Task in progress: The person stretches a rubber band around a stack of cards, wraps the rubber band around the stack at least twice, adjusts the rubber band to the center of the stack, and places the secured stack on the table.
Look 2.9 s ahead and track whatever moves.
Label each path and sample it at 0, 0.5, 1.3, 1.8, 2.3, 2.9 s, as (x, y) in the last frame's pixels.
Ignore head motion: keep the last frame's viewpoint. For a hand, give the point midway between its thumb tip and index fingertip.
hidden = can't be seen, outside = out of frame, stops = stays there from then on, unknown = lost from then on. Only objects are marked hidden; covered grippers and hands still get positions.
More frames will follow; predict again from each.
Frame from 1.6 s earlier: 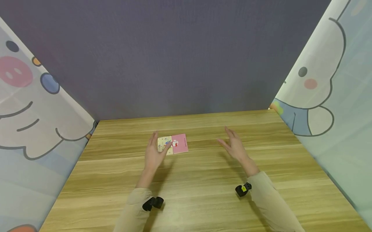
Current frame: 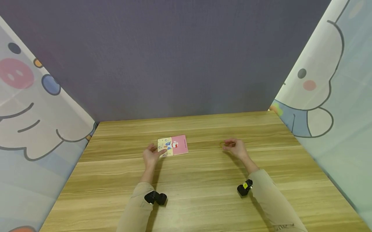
left hand: (157, 149) (161, 150) (163, 153) (162, 152) (165, 154) (162, 148)

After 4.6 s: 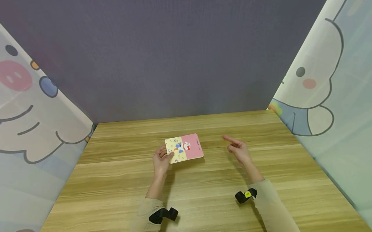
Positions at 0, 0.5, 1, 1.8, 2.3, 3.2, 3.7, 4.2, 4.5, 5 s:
thin yellow rubber band: (227, 144) (227, 143) (225, 143) (222, 143) (222, 145) (219, 147) stops
right hand: (226, 143) (227, 142) (224, 140) (225, 144) (223, 144) (217, 144) (218, 144) (221, 148) (219, 151) (217, 149)

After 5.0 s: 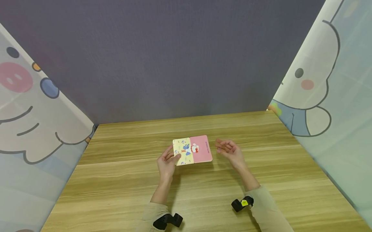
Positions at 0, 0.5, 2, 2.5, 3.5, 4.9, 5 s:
pink and yellow card stack: (192, 150) (192, 150) (192, 149) (192, 146) (193, 146) (200, 155) (200, 156)
thin yellow rubber band: (219, 146) (219, 146) (218, 146) (216, 147) (213, 148) (214, 152) (214, 152)
left hand: (175, 152) (175, 152) (175, 151) (175, 150) (176, 149) (183, 155) (182, 155)
right hand: (220, 150) (221, 148) (221, 149) (216, 148) (213, 149) (210, 133) (210, 130)

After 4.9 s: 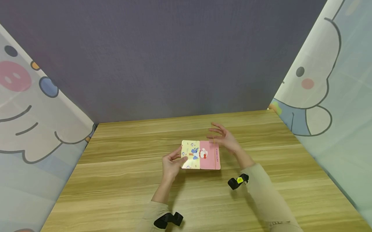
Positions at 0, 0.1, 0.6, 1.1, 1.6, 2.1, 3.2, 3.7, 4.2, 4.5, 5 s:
pink and yellow card stack: (201, 155) (201, 156) (201, 158) (201, 160) (201, 162) (200, 160) (194, 152) (193, 149) (193, 146) (190, 141) (189, 139)
thin yellow rubber band: (215, 152) (215, 152) (215, 153) (217, 157) (218, 161) (218, 162) (209, 151) (208, 147) (208, 145) (204, 138) (203, 135)
left hand: (183, 154) (183, 155) (185, 157) (184, 157) (185, 158) (184, 158) (176, 152) (174, 150) (174, 148) (172, 144) (170, 143)
right hand: (211, 133) (211, 129) (211, 123) (207, 127) (209, 142) (210, 146) (208, 154) (204, 155) (206, 150) (208, 148) (209, 146)

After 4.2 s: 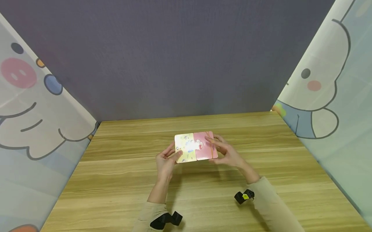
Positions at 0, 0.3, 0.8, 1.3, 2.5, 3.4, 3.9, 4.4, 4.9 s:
pink and yellow card stack: (196, 147) (193, 142) (192, 139) (194, 140) (196, 143) (196, 143) (198, 144) stops
thin yellow rubber band: (211, 146) (207, 139) (206, 136) (208, 138) (207, 141) (207, 142) (208, 142) (211, 143) (211, 145)
right hand: (209, 151) (211, 149) (212, 146) (211, 152) (207, 155) (208, 156) (208, 157) (205, 162) (216, 159)

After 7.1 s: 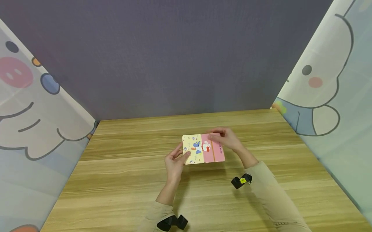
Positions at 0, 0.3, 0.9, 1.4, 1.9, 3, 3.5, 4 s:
pink and yellow card stack: (203, 148) (202, 148) (204, 150) (204, 150) (206, 151) (197, 145) stops
thin yellow rubber band: (213, 148) (211, 148) (213, 150) (213, 150) (214, 151) (205, 143) stops
left hand: (185, 150) (184, 149) (187, 150) (187, 150) (188, 151) (180, 147) stops
right hand: (209, 136) (211, 135) (209, 136) (209, 138) (208, 138) (232, 143) (221, 154) (212, 158)

